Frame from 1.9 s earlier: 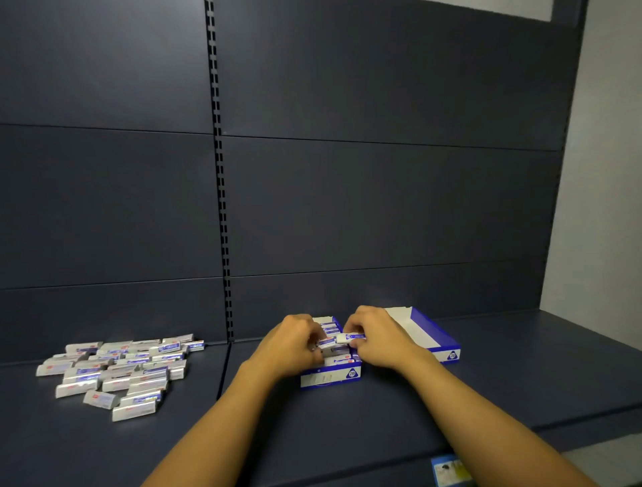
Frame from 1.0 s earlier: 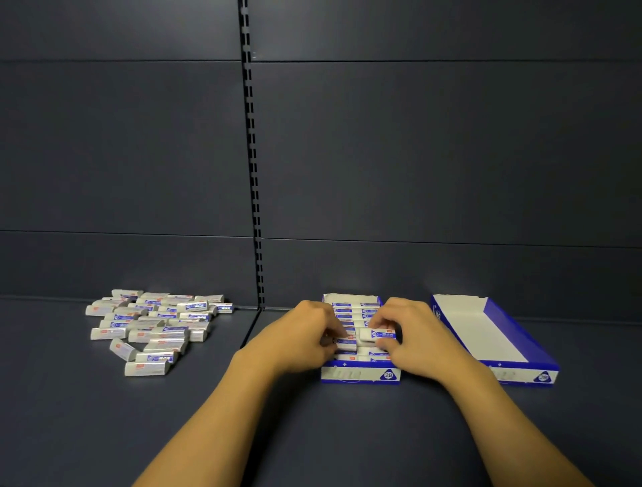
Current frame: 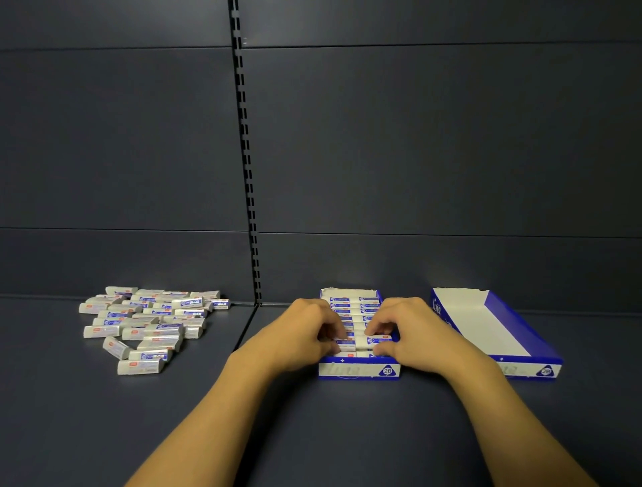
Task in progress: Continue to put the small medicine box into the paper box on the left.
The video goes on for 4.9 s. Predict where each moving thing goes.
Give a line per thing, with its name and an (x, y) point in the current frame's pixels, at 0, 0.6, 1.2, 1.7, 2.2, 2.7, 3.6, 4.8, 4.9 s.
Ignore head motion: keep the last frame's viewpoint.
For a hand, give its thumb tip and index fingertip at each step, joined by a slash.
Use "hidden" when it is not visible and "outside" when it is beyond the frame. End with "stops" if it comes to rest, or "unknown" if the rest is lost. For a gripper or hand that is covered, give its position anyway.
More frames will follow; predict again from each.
left hand: (339, 344)/(346, 331) (330, 324)/(335, 319) (179, 333)/(183, 323) (37, 364)/(53, 338) outside (32, 325)/(53, 318) (99, 310)/(115, 307) (4, 327)/(19, 309) outside/(14, 308)
right hand: (369, 350)/(363, 327) (367, 318)/(369, 319) (289, 338)/(281, 323) (215, 352)/(212, 337) (133, 362)/(130, 347) (147, 311)/(134, 305) (155, 292)/(145, 292) (114, 315)/(100, 322) (112, 318)/(102, 320)

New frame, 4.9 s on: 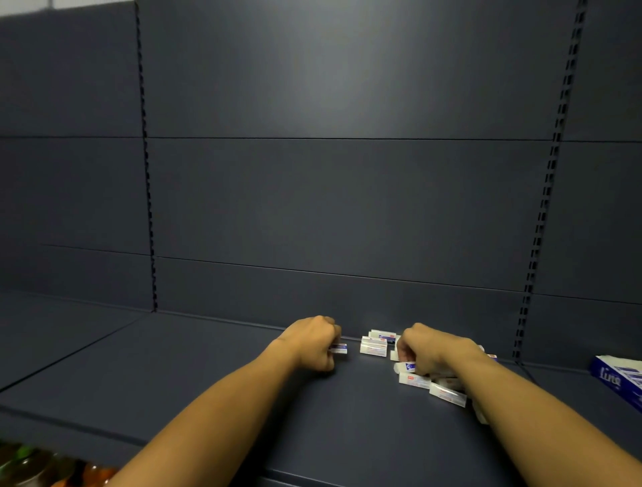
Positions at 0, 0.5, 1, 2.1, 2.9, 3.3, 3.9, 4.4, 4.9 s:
small white and blue medicine box: (338, 348) (368, 337) (438, 361) outside outside outside outside outside outside
small white and blue medicine box: (406, 367) (425, 348) (519, 382) outside outside outside outside outside outside
left hand: (329, 357)/(331, 343) (362, 341)/(363, 332) (433, 359)/(435, 351) outside outside outside outside outside outside
right hand: (425, 363)/(410, 364) (436, 357)/(429, 350) (537, 395)/(518, 378) outside outside outside outside outside outside

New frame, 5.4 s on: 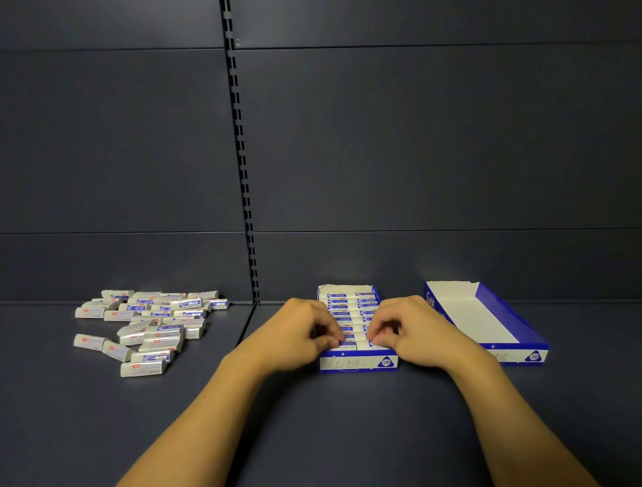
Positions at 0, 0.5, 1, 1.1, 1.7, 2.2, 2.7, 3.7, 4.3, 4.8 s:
small white and blue medicine box: hidden hidden hidden hidden hidden hidden hidden (92, 315) (84, 317) (71, 322)
left hand: (336, 340)/(344, 335) (295, 311)/(303, 303) (195, 337)/(198, 317) (165, 351)/(171, 328) (13, 368)/(39, 341) outside (7, 337)/(33, 322) (79, 309)/(87, 306) (71, 324)/(78, 311) (63, 322)/(60, 318)
right hand: (372, 341)/(368, 338) (360, 320)/(356, 317) (285, 342)/(271, 320) (277, 348)/(264, 330) (154, 360)/(157, 343) (97, 364)/(102, 349) (122, 308)/(115, 303) (131, 309)/(121, 312) (127, 318)/(107, 314) (115, 326)/(104, 316)

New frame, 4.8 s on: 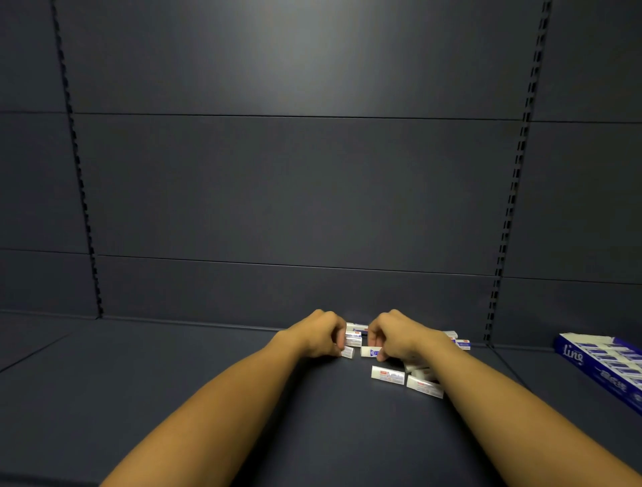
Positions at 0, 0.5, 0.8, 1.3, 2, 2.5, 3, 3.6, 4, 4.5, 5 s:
small white and blue medicine box: (345, 352) (338, 350) (348, 339) (395, 342) (509, 371) outside outside outside outside outside outside
small white and blue medicine box: (372, 351) (369, 351) (378, 344) (439, 349) (584, 402) outside outside outside outside outside outside
left hand: (335, 352)/(337, 348) (333, 362)/(338, 347) (340, 350)/(343, 340) (388, 347)/(390, 339) (501, 379)/(501, 371) outside outside outside outside outside outside
right hand: (384, 360)/(376, 350) (381, 357)/(372, 348) (387, 352)/(379, 341) (449, 358)/(444, 348) (596, 411)/(588, 403) outside outside outside outside outside outside

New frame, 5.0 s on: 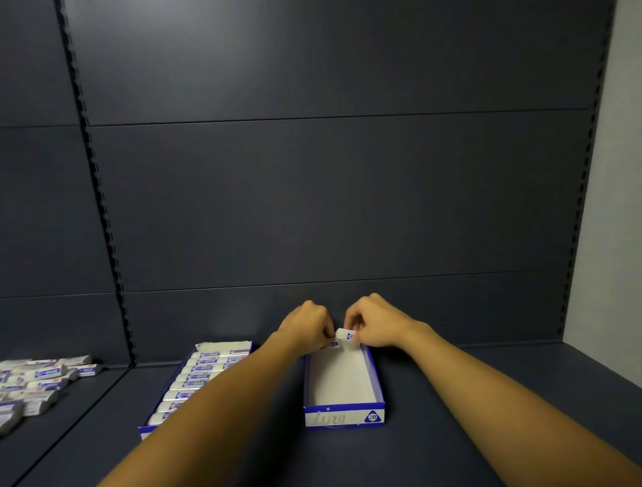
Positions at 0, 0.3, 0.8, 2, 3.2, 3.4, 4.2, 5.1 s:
small white and blue medicine box: (332, 344) (333, 347) (326, 347) (325, 351) (312, 363) (312, 363) hidden hidden
small white and blue medicine box: (346, 334) (347, 335) (342, 345) (339, 349) (338, 362) (338, 362) hidden hidden
left hand: (331, 341)/(330, 338) (334, 343)/(333, 337) (316, 338)/(322, 333) (316, 337)/(320, 338) (42, 409)/(37, 406) outside outside outside
right hand: (360, 335)/(350, 336) (361, 336)/(350, 336) (356, 340)/(349, 340) (350, 339)/(344, 332) (194, 373)/(195, 363) (142, 404)/(142, 391) outside (32, 368)/(28, 356)

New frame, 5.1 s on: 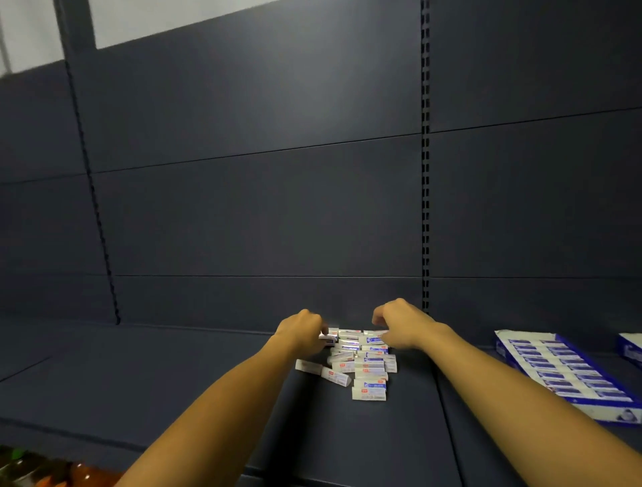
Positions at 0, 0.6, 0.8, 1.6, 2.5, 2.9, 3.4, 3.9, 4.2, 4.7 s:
small white and blue medicine box: hidden hidden hidden (308, 332) (394, 352) (477, 378) outside outside outside outside
small white and blue medicine box: hidden (390, 341) (388, 339) (366, 336) (475, 377) (613, 425) outside outside outside outside
left hand: (323, 339)/(325, 329) (319, 338)/(329, 340) (323, 337)/(329, 337) (307, 334)/(310, 326) (390, 349)/(393, 348) (474, 377)/(475, 375) outside/(638, 437) outside outside outside
right hand: (392, 334)/(375, 324) (399, 342)/(387, 336) (392, 341)/(383, 333) (375, 338)/(370, 333) (479, 381)/(479, 376) (630, 433)/(620, 421) outside outside outside outside

